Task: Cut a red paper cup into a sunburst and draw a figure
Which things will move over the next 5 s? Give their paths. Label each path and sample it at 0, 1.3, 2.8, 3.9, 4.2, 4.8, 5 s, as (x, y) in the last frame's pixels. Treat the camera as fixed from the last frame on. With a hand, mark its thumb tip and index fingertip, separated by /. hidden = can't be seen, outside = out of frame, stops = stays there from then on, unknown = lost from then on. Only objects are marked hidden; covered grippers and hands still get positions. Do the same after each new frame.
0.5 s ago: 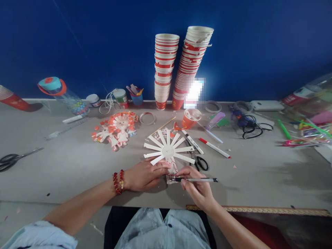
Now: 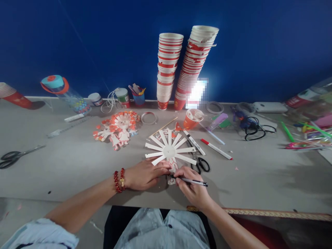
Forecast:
black and white pen: (190, 181) (188, 182) (191, 183) (190, 182) (190, 183) (199, 183) (187, 187)
right hand: (180, 177)/(176, 179) (178, 179)/(175, 180) (182, 180)/(180, 184) (181, 181)/(180, 185) (181, 181)/(180, 185) (185, 176)/(179, 174) (179, 175)/(172, 169)

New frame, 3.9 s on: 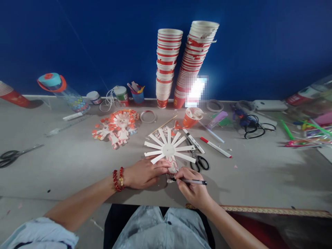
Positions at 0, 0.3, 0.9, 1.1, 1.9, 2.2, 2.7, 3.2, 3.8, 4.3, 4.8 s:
black and white pen: (189, 181) (189, 181) (198, 181) (186, 185) (186, 183) (187, 183) (189, 185) (190, 166) (184, 156) (182, 157) (181, 157)
left hand: (157, 179)/(172, 174) (158, 178)/(172, 174) (158, 179)/(174, 173) (160, 180)/(174, 173) (162, 165)/(171, 165) (162, 164)/(171, 163) (161, 177)/(175, 173) (162, 180)/(171, 174) (161, 181)/(171, 173) stops
right hand: (180, 179)/(179, 183) (180, 180)/(179, 184) (184, 174)/(178, 172) (178, 173)/(171, 168) (180, 172)/(174, 173) (180, 173)/(173, 174) (180, 173)/(172, 168) (177, 166)/(175, 166) (177, 162)/(176, 163) (175, 164)/(175, 164) (175, 164)/(174, 165)

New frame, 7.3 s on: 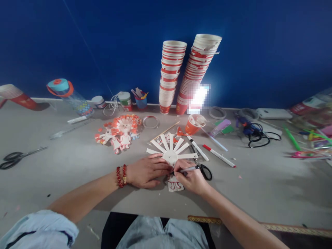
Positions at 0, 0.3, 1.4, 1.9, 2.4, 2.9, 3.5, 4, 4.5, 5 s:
black and white pen: (186, 169) (185, 171) (184, 172) (189, 166) (187, 169) (192, 166) (190, 168) (189, 166) (182, 165) (182, 164)
left hand: (161, 184)/(173, 174) (162, 184)/(173, 176) (162, 184)/(172, 175) (161, 183)/(173, 174) (155, 178)/(171, 167) (158, 179)/(173, 170) (170, 197)/(171, 178) (178, 207)/(177, 179) (178, 215)/(176, 177) (178, 217)/(176, 177)
right hand: (178, 171)/(178, 175) (178, 173)/(177, 176) (176, 178)/(176, 180) (179, 170)/(179, 172) (177, 170)/(176, 172) (181, 169)/(181, 172) (179, 161)/(176, 159) (179, 163)/(175, 162) (176, 167)/(174, 170) (176, 167)/(173, 170)

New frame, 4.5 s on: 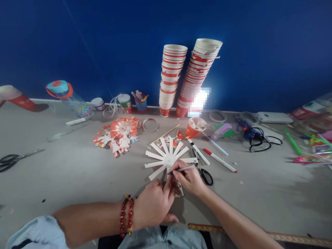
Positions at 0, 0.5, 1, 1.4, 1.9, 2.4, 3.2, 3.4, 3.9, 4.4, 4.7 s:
black and white pen: (182, 169) (182, 169) (183, 168) (185, 168) (187, 169) (188, 168) (201, 170) (202, 178) (204, 184) (197, 191) (190, 196)
left hand: (178, 223)/(176, 183) (178, 225)/(176, 183) (178, 225)/(176, 182) (178, 224)/(176, 182) (179, 226)/(176, 182) (178, 226)/(177, 182) (168, 195)/(175, 182) (167, 194)/(175, 183) (163, 193)/(176, 180) (162, 189)/(172, 174) (162, 194)/(174, 180)
right hand: (176, 172)/(174, 175) (176, 172)/(173, 175) (176, 170)/(175, 175) (177, 169)/(176, 174) (177, 169)/(176, 172) (177, 168)/(176, 172) (187, 168)/(184, 169) (189, 174)/(185, 174) (190, 174)/(185, 171) (186, 182)/(180, 177) (183, 192)/(176, 185)

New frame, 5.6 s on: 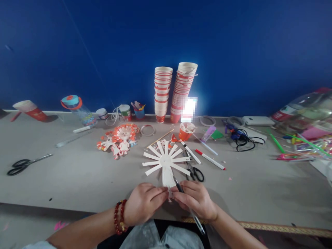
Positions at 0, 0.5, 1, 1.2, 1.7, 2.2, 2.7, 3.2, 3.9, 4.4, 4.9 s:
black and white pen: (189, 207) (196, 192) (194, 190) (193, 190) (191, 190) (190, 190) stops
small paper doll cutout: (170, 194) (147, 171) (140, 170) (147, 175) (155, 188) (155, 184) stops
left hand: (165, 200)/(170, 195) (140, 179)/(148, 175) (132, 177)/(141, 171) (139, 182)/(148, 178) (148, 192)/(156, 189) (148, 191)/(156, 186) (140, 189)/(148, 187) (149, 195)/(153, 195) (150, 195)/(156, 192) (140, 192)/(148, 190) (155, 200)/(156, 191)
right hand: (177, 199)/(173, 196) (187, 185)/(176, 177) (182, 179)/(175, 173) (181, 179)/(174, 173) (181, 179)/(174, 175) (182, 179)/(174, 175) (181, 179)/(174, 176) (181, 179)/(173, 176) (182, 180)/(174, 176) stops

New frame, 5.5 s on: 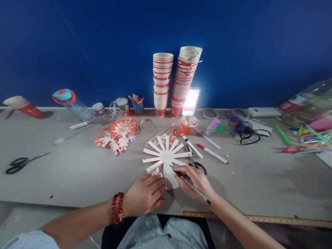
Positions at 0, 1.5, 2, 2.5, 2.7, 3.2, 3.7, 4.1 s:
black and white pen: (190, 185) (182, 173) stops
right hand: (179, 176)/(173, 171) (172, 174)/(173, 177) stops

